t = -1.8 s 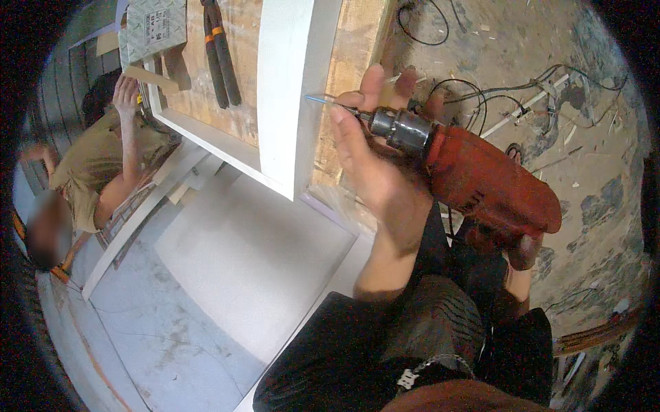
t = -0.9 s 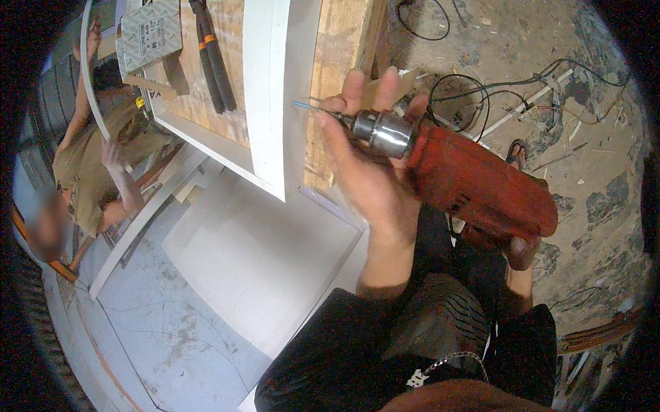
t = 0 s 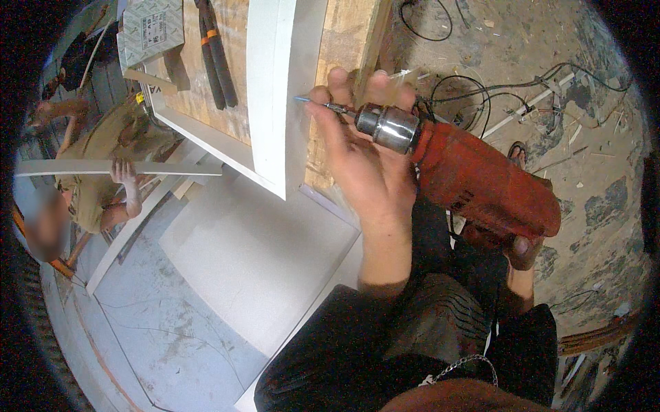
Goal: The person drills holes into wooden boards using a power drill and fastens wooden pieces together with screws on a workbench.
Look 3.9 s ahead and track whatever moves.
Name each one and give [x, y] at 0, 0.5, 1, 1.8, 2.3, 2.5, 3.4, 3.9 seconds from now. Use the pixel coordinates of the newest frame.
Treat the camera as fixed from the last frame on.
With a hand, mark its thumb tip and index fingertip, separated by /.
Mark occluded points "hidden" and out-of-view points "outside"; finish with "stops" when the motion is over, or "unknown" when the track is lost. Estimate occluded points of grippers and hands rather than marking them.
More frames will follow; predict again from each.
blue screw: [306, 100] [303, 100] [304, 103] [297, 103] [297, 101] [300, 100] [294, 103] [293, 102]
right hand: [509, 224]/[518, 191] [511, 208]/[511, 195] [515, 209]/[514, 194] [524, 200]/[523, 186] [526, 197]/[524, 183] [526, 199]/[525, 184] [530, 199]/[529, 183] [531, 206]/[530, 189]

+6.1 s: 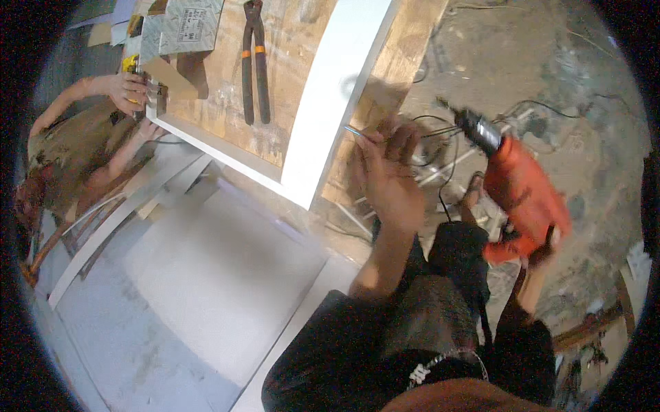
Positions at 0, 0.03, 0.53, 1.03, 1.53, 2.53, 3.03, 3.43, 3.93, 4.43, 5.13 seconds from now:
red power drill: [519, 185] [531, 177] outside outside [396, 4] stops
blue screw: [354, 131] [355, 137] [323, 173] [285, 217] [422, 178] [363, 135] [362, 136] [364, 137] [367, 139] [370, 138] [373, 135]
left hand: [365, 143]/[383, 139] [364, 145]/[382, 143] [268, 242]/[293, 234] [280, 231]/[317, 225] [413, 199]/[415, 198] [360, 142]/[332, 92] [353, 128]/[324, 94] [343, 119]/[323, 98] [339, 122]/[320, 95] [341, 124]/[323, 96] [345, 128]/[318, 91]
right hand: [550, 200]/[541, 185] [560, 197]/[550, 180] outside unknown

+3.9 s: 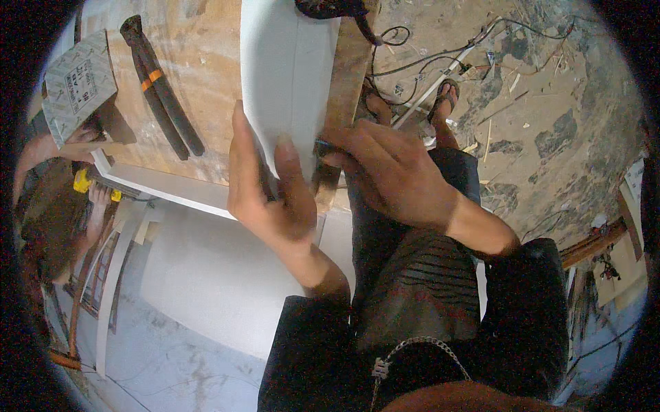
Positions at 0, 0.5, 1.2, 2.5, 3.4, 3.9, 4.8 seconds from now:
red power drill: outside outside outside hidden [586, 132] [469, 173] [460, 173]
left hand: [276, 136]/[240, 108] [281, 137]/[244, 106] [286, 150]/[230, 114] [332, 222]/[325, 182] [334, 142]/[336, 108] [306, 154]/[305, 120] [309, 153]/[305, 121]
right hand: [346, 166]/[333, 138] [346, 167]/[331, 137] [330, 158]/[330, 122] unknown

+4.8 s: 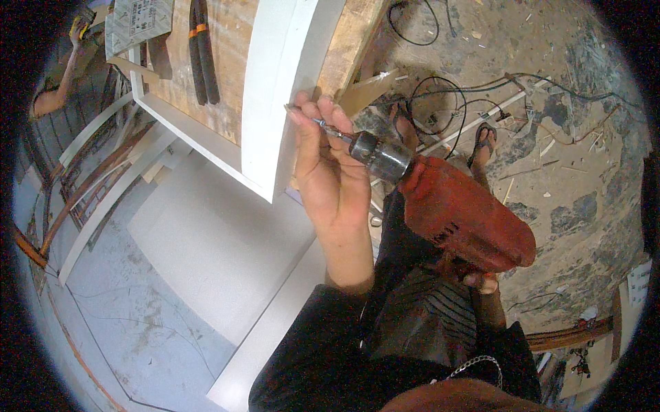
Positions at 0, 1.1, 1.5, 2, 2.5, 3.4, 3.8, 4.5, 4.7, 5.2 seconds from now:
red power drill: [456, 209] [470, 203] [468, 220] [467, 220] [467, 220] [466, 217] [464, 216] [458, 213] [468, 213] [467, 213]
left hand: [288, 120]/[298, 95] [298, 118]/[306, 91] [301, 120]/[315, 93] [301, 127]/[319, 94] [297, 130]/[321, 100] [305, 128]/[323, 120] [304, 134]/[325, 111] [240, 79]/[253, 94] [247, 78]/[258, 95] [246, 78]/[259, 96]
right hand: [463, 255]/[451, 245] [481, 233]/[482, 229] [486, 227]/[489, 226] [485, 222]/[489, 224] [488, 224]/[491, 229] [491, 225]/[492, 232] [487, 222]/[490, 230] [481, 211]/[485, 220] [484, 212]/[487, 220] [477, 197]/[482, 207]

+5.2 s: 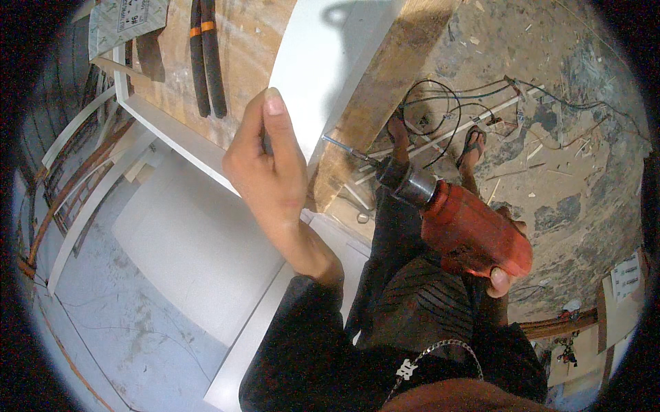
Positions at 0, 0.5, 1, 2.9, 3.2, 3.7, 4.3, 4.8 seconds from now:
red power drill: [467, 225] [466, 222] [464, 220] [492, 219] [567, 245] [582, 215] [593, 184] [603, 122]
left hand: [272, 96]/[280, 114] [268, 98]/[279, 119] [268, 96]/[280, 120] [291, 104]/[287, 104] [326, 127]/[269, 88] [283, 111]/[249, 81] [130, 23]/[130, 13] [145, 18]/[147, 15]
right hand: [478, 212]/[482, 219] [472, 198]/[476, 207] [472, 192]/[476, 200] [504, 256]/[510, 225] [564, 270]/[575, 256] [565, 252]/[572, 246] [603, 186]/[612, 186] [611, 147]/[623, 148]

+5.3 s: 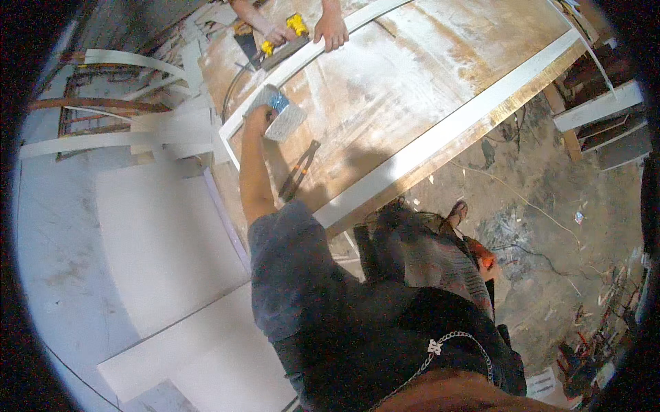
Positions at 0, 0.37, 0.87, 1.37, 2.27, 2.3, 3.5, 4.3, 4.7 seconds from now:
red power drill: [480, 252] [509, 238] [483, 225] [481, 226] [517, 220] [521, 221] [562, 234] [540, 219] [509, 249]
blue screw: hidden hidden hidden hidden [396, 161] [396, 161] [548, 176] [531, 156] [510, 179]
left hand: [268, 116]/[265, 116] [257, 114]/[256, 113] [267, 118]/[269, 116] [267, 118]/[269, 115] [367, 138]/[367, 133] [391, 145]/[393, 140] [551, 186]/[549, 181] [537, 166]/[540, 161] [512, 191]/[514, 190]
right hand: [478, 260]/[488, 254] [506, 244]/[518, 237] [484, 231]/[494, 225] [480, 231]/[489, 226] [518, 236]/[526, 234] [521, 239]/[530, 236] [564, 248]/[562, 231] [549, 244]/[548, 223] [515, 272]/[515, 254]

